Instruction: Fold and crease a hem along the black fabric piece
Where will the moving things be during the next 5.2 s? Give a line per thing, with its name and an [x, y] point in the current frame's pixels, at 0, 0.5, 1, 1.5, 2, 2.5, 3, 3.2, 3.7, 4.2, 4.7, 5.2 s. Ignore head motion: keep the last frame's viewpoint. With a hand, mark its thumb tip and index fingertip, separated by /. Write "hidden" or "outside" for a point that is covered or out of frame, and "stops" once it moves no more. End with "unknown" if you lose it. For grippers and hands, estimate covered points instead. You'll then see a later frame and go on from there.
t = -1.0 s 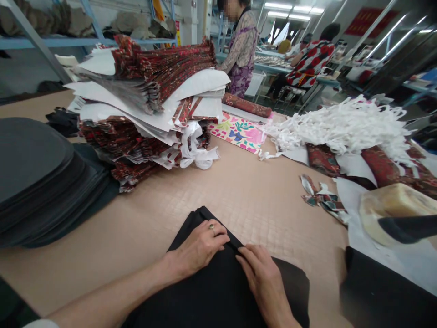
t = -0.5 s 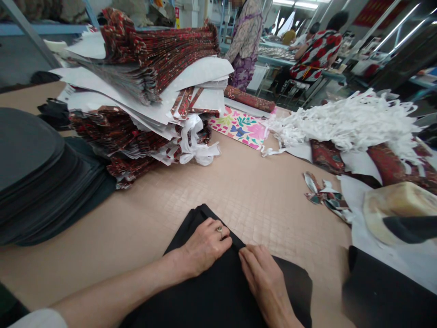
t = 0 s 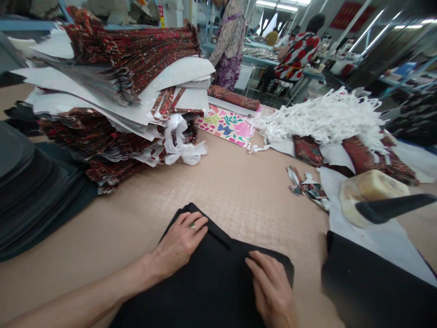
black fabric piece: [205, 281] [212, 280] [213, 278] [213, 276] [214, 275] [219, 276] [216, 276] [217, 274] [219, 274] [219, 272] [220, 266] [229, 268]
left hand: [203, 236]/[215, 234] [232, 253]/[237, 247] [229, 252]/[235, 247] [226, 250]/[234, 252] [228, 254]/[239, 251] [232, 257]/[242, 252] [249, 273]/[259, 260] [251, 270]/[265, 257] [254, 265]/[275, 258] [261, 265]/[279, 261] [276, 261]/[282, 262] [298, 272]/[308, 270]
right hand: [258, 269]/[245, 255] [253, 261]/[249, 248] [254, 258]/[250, 257] [254, 257]/[244, 253] [264, 263]/[251, 254] [285, 270]/[268, 257] [301, 278]/[282, 261] [305, 283]/[284, 262] [303, 274]/[289, 262] [312, 280]/[295, 264] [305, 281]/[305, 265] [309, 280]/[295, 270]

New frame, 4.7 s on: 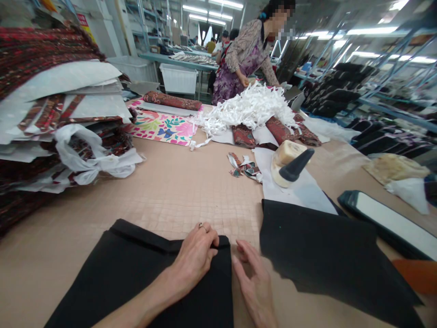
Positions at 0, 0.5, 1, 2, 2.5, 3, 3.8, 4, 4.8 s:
left hand: [211, 251]/[216, 250] [224, 254]/[231, 248] [224, 250]/[226, 251] [218, 252]/[222, 244] [225, 245]/[224, 256] [228, 236]/[224, 256] [231, 251]/[230, 259] [229, 249]/[228, 259] [199, 256]/[217, 245]
right hand: [237, 259]/[238, 244] [230, 257]/[225, 252] [231, 256]/[225, 254] [231, 254]/[224, 252] [231, 251]/[230, 246] [233, 252]/[230, 250] [235, 252]/[230, 251] [233, 251]/[230, 251] [228, 243]/[229, 249]

